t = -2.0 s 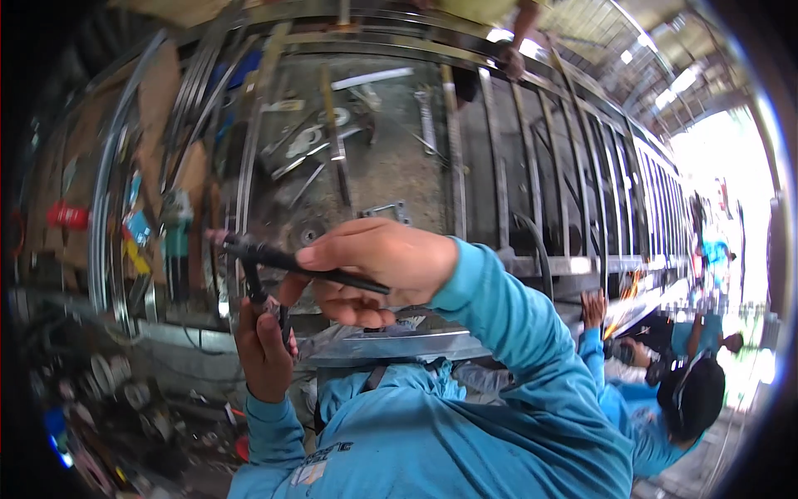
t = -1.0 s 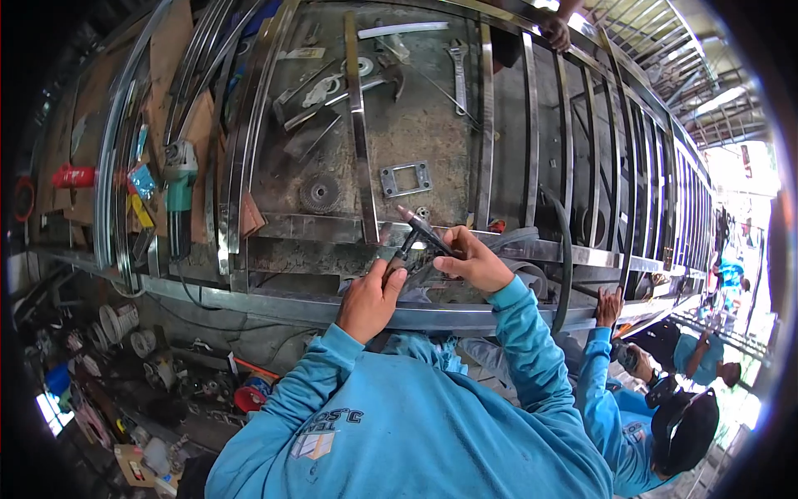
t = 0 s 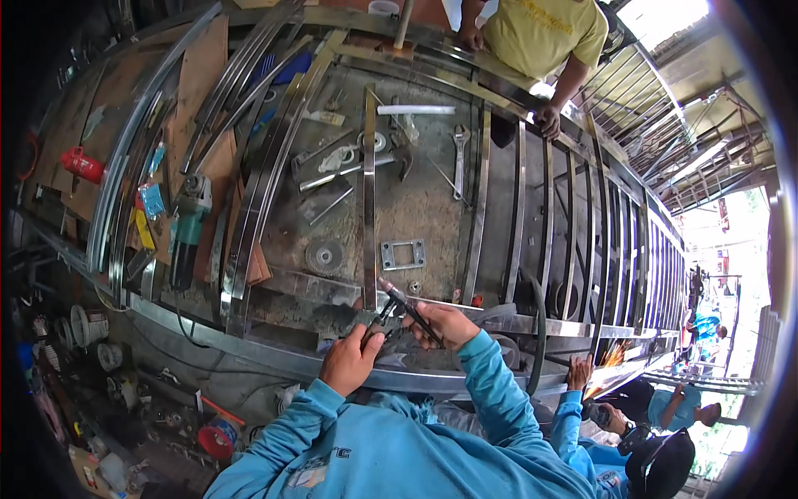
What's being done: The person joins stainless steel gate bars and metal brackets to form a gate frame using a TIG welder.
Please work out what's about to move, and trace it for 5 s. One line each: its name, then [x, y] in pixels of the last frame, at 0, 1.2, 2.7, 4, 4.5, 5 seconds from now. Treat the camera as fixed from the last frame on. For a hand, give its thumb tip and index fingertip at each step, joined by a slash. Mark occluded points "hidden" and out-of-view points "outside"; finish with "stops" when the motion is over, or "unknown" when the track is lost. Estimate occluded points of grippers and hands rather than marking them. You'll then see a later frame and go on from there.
TIG welding torch with pink nozzle: [379, 321] [323, 256] hidden hidden hidden hidden
long black torch back cap: [424, 326] [424, 257] hidden hidden hidden hidden
thin tungsten electrode: hidden [410, 264] hidden [578, 427] stops
left hand: [381, 336]/[368, 337] [323, 259]/[324, 272] [532, 447]/[529, 448] [579, 431]/[574, 434] [585, 427]/[581, 428] [583, 427]/[580, 427]
right hand: [419, 306]/[411, 319] [416, 276]/[418, 276] [568, 378]/[561, 370] [574, 435]/[569, 433] [581, 431]/[576, 428] [578, 430]/[572, 428]

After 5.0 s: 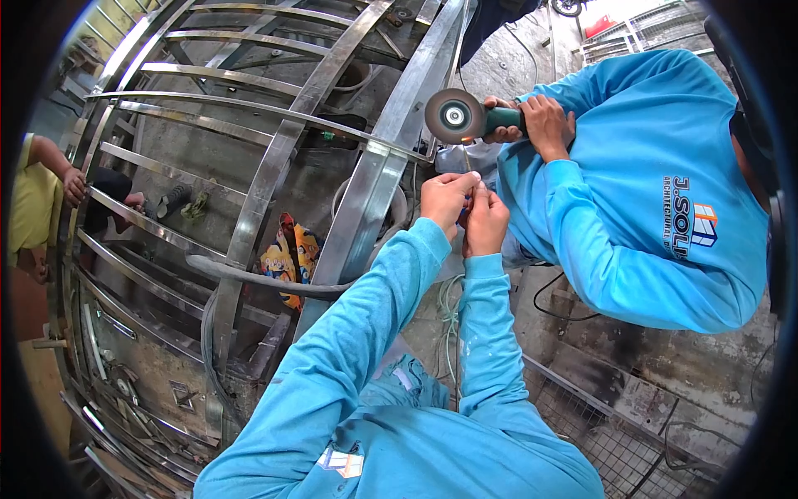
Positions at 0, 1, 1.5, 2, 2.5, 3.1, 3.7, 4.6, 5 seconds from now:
thin tungsten electrode: [471, 168] [463, 163] [471, 164] [471, 164] [469, 163] [467, 162] [465, 161] [381, 214] [200, 412]
left hand: [477, 175]/[474, 179] [475, 169]/[469, 176] [484, 171]/[482, 178] [486, 175]/[478, 180] [482, 170]/[473, 177] [481, 170]/[472, 178] [478, 167]/[470, 176] [402, 222]/[394, 236] [204, 413]/[216, 416]
right hand: [481, 183]/[467, 195] [477, 176]/[461, 190] [490, 176]/[473, 190] [480, 186]/[471, 193] [479, 182]/[468, 193] [479, 180]/[466, 195] [479, 176]/[465, 191] [415, 231]/[403, 250] [222, 411]/[225, 411]

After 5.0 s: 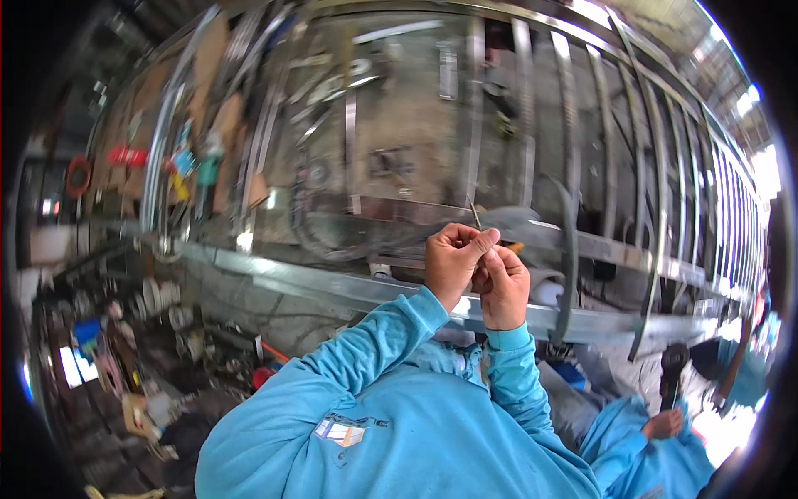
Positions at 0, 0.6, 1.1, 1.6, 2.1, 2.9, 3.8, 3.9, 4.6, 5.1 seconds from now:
TIG welding torch with pink nozzle: hidden [270, 180] [296, 173] [283, 170] [291, 167] [294, 166] [289, 170] [289, 169] [297, 189] [292, 223]
long black torch back cap: hidden [343, 156] hidden hidden hidden hidden [338, 151] [336, 148] [336, 174] [316, 193]
thin tungsten electrode: [476, 220] [312, 178] [338, 143] [305, 135] [317, 142] [335, 153] hidden hidden hidden hidden
left hand: [492, 231]/[481, 241] [316, 186]/[313, 192] [314, 181]/[301, 177] [306, 182]/[295, 170] [305, 181]/[308, 175] [318, 185]/[317, 172] [304, 180]/[311, 178] [304, 179]/[312, 177] [318, 202]/[325, 195] [324, 231]/[335, 231]
right hand: [492, 251]/[481, 249] [331, 190]/[322, 192] [337, 148]/[342, 148] [305, 137]/[310, 136] [320, 152]/[326, 154] [336, 151]/[334, 154] [358, 167]/[363, 155] [356, 164]/[360, 152] [351, 184]/[359, 178] [332, 197]/[342, 190]

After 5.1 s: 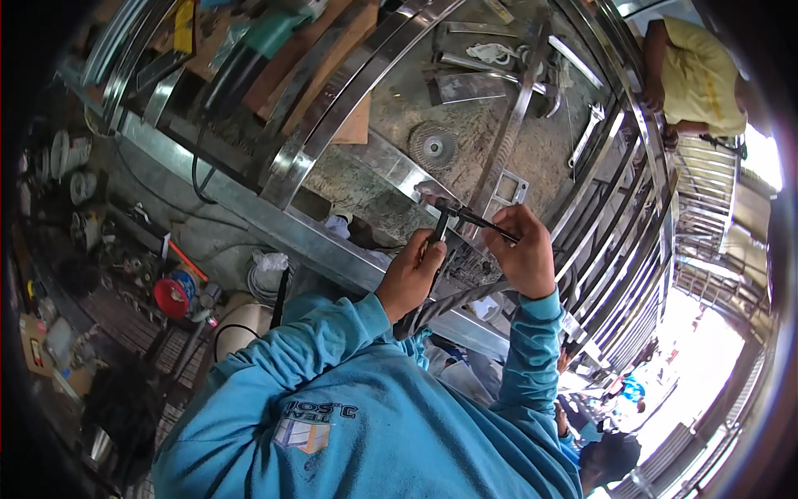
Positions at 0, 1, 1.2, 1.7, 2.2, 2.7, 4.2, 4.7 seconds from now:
TIG welding torch with pink nozzle: [438, 236] [437, 226] [437, 228] [438, 232] [451, 235] [446, 221] [425, 153] [425, 153]
long black torch back cap: [491, 227] [481, 220] [483, 221] [483, 224] [493, 228] [502, 221] [473, 125] [473, 125]
left hand: [444, 245]/[443, 241] [431, 234]/[443, 238] [430, 234]/[442, 239] [442, 242]/[437, 241] [457, 254]/[451, 240] [461, 247]/[454, 228] unknown

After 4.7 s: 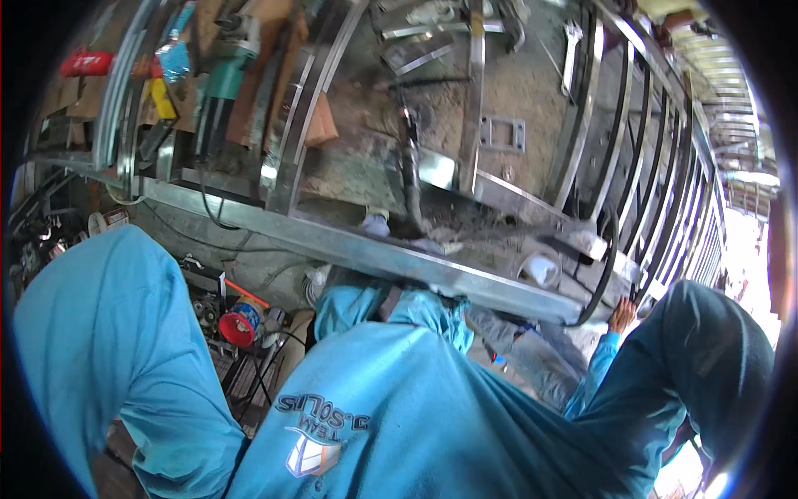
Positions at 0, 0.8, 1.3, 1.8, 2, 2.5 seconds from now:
TIG welding torch with pink nozzle: [407, 125] [401, 126] [653, 391] [588, 255] [584, 250] [590, 255]
long black torch back cap: [438, 80] hidden hidden [609, 218] [603, 212] [617, 215]
right hand: [713, 343]/[717, 308] [401, 159]/[434, 120] [648, 406]/[671, 376] [595, 266]/[603, 248] [589, 261]/[599, 244] [594, 274]/[607, 246]

